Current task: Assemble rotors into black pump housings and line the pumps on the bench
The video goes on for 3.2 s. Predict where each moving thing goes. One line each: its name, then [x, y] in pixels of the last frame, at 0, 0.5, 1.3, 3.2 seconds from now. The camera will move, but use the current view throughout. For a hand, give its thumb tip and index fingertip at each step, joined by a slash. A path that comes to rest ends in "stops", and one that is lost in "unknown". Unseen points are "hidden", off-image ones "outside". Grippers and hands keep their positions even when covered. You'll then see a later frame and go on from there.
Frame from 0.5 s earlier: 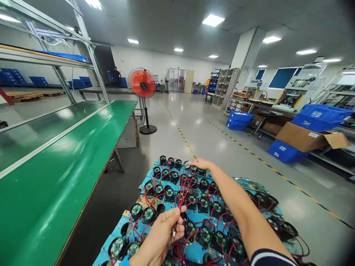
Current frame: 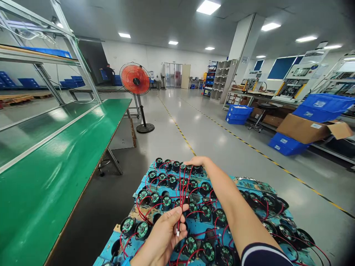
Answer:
left hand: [183, 208]/[184, 205] [186, 206]/[190, 203] [198, 201]/[200, 200] unknown
right hand: [184, 165]/[188, 168] [187, 167]/[189, 169] [200, 177]/[196, 184] unknown

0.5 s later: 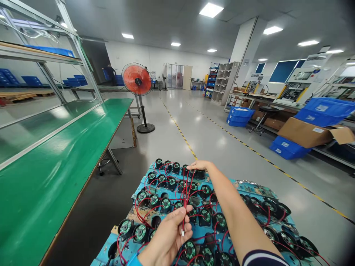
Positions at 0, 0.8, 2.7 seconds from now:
left hand: [186, 208]/[190, 206] [198, 204]/[201, 203] unknown
right hand: [187, 168]/[190, 170] [201, 180]/[197, 187] unknown

